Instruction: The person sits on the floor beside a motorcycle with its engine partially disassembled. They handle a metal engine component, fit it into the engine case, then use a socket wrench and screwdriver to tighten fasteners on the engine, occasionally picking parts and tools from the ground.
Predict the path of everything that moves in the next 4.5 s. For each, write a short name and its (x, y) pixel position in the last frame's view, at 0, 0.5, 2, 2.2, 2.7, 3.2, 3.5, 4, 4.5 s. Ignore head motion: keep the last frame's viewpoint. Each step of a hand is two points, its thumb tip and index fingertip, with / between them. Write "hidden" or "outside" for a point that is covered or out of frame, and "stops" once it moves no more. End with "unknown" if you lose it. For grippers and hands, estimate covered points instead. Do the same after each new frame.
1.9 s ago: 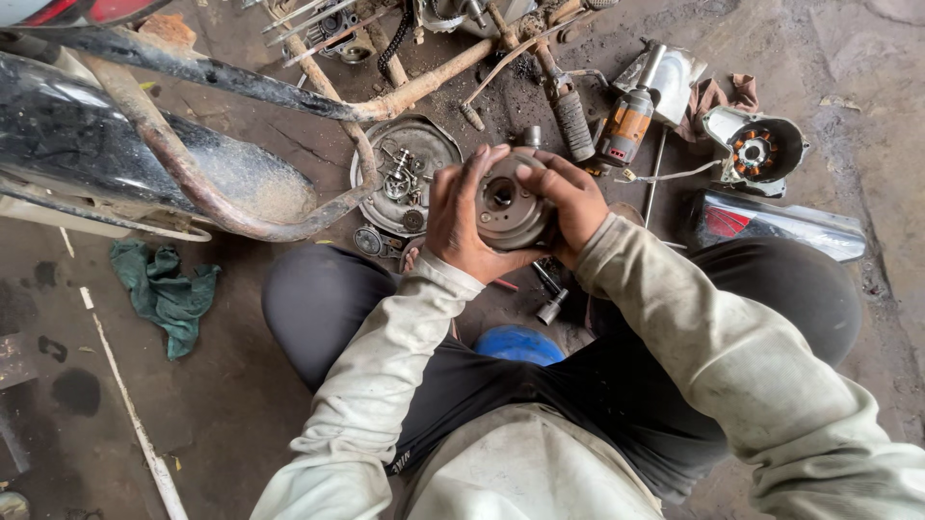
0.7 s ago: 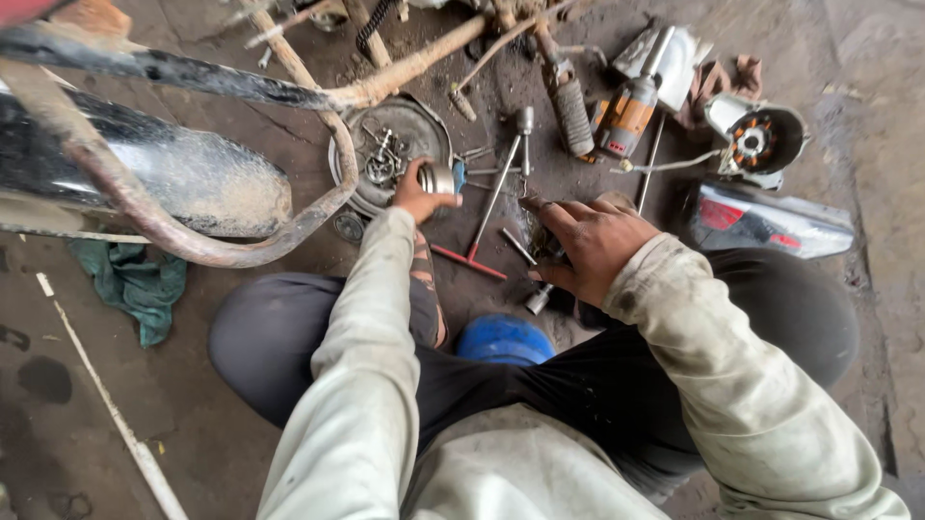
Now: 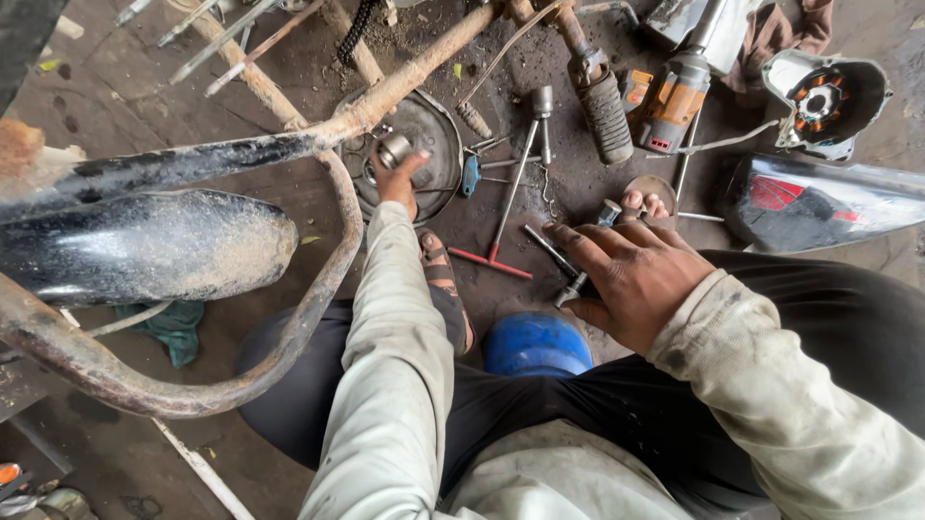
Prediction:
round metal flywheel rotor: (393, 150) (430, 150) (448, 140) (443, 139) (445, 142) (428, 147) stops
black timing chain: (356, 29) (356, 29) (356, 29) (356, 29) (356, 29) (356, 29) (356, 29) (367, 20) outside
left hand: (430, 147)/(385, 118) (443, 150)/(416, 120) (472, 155)/(437, 110) (463, 161)/(435, 114) (468, 163)/(432, 117) (510, 157)/(505, 148) (406, 24)/outside outside (480, 15)/outside
right hand: (573, 312)/(555, 223) (574, 307)/(555, 218) (566, 307)/(545, 224) (567, 308)/(545, 228) (561, 317)/(538, 237) (569, 352)/(547, 266) (562, 273)/(563, 201) outside outside

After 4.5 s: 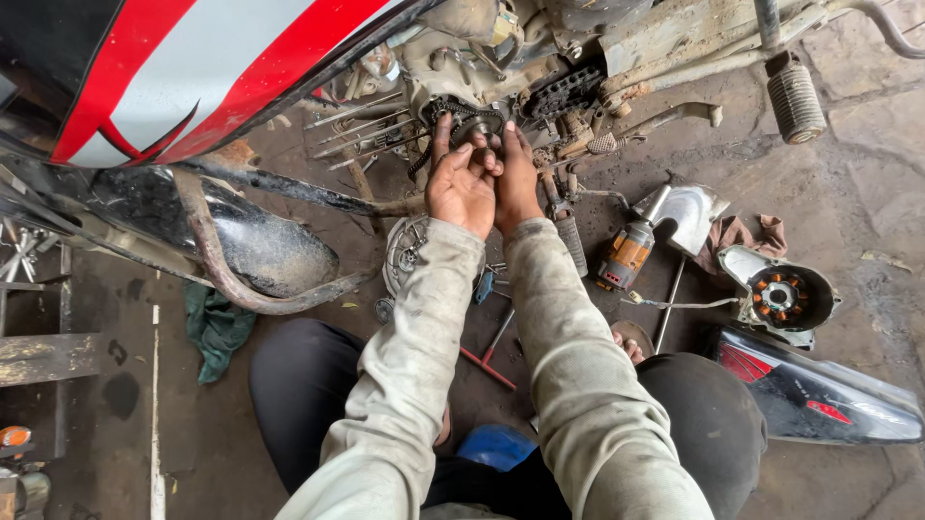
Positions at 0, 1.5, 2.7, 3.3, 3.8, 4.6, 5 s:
black timing chain: (434, 116) (447, 105) (426, 116) (420, 125) (422, 131) (421, 128) (405, 136)
left hand: (464, 152)/(449, 115) (455, 136)/(446, 108) (428, 118)/(448, 115) (421, 125)/(448, 110) (425, 130)/(443, 114) (420, 129)/(441, 134) (416, 124)/(438, 123)
right hand: (513, 115)/(503, 113) (501, 110)/(505, 97) (501, 91)/(499, 100) (479, 114)/(497, 100) (484, 123)/(494, 103) (547, 111)/(528, 119) (503, 128)/(509, 96)

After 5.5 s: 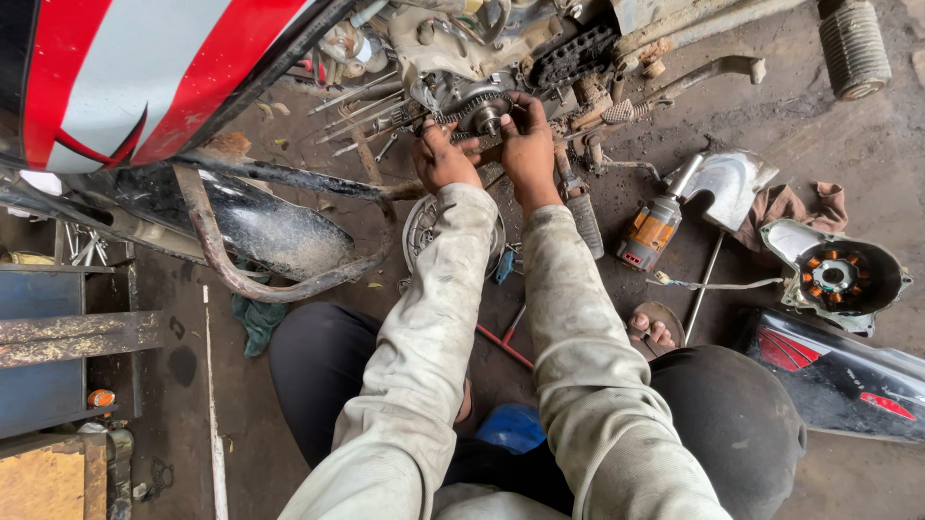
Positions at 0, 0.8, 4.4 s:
left hand: (419, 110)/(434, 114) (421, 107)/(433, 107) (409, 166)/(421, 141)
right hand: (496, 97)/(502, 75) (496, 85)/(500, 73) (682, 327)/(695, 332)

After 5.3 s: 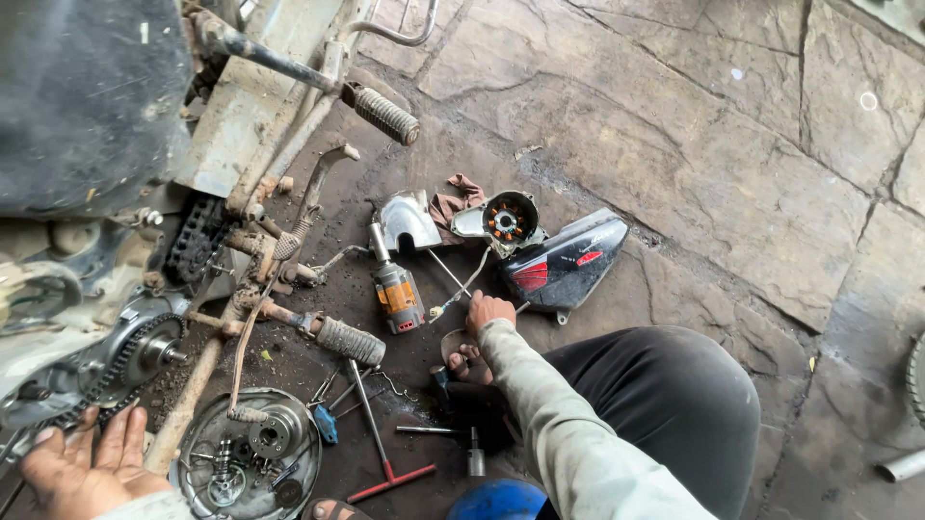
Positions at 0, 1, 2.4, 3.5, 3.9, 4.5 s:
all-steel T-handle socket wrench: (452, 276) (441, 435) (276, 361) (234, 359) (229, 364) (352, 442)
black timing chain: (65, 419) (61, 407) (80, 431) (83, 425) (80, 426) (73, 436)
left hand: (47, 442)/(61, 427) (37, 404)/(75, 397) (80, 373)/(117, 364) (79, 380)/(117, 360) (82, 377)/(117, 359) (79, 390)/(123, 377)
right hand: (472, 310)/(480, 303) (449, 495)/(455, 480) (349, 398)/(334, 374) (310, 393)/(298, 366) (311, 394)/(300, 367) (381, 443)/(391, 427)

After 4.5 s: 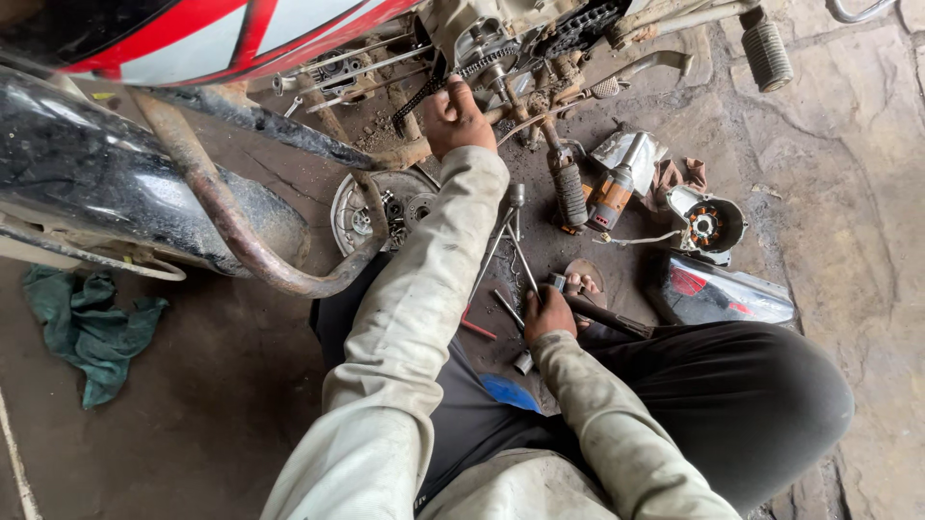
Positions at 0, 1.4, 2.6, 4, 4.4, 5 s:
all-steel T-handle socket wrench: (523, 263) hidden (508, 142) stops
black timing chain: (418, 98) (416, 97) (444, 90) (421, 99) (421, 99) hidden
large toothed steel gear: (487, 64) (494, 71) (495, 70) hidden (502, 75) (501, 72)
left hand: (456, 72)/(463, 90) (458, 70)/(466, 97) (469, 86)/(458, 109) (447, 235)/(448, 220) (418, 197)/(409, 184) (482, 110)/(458, 81)
right hand: (529, 283)/(538, 281) (511, 40)/(519, 26) (514, 57)/(519, 34) unknown

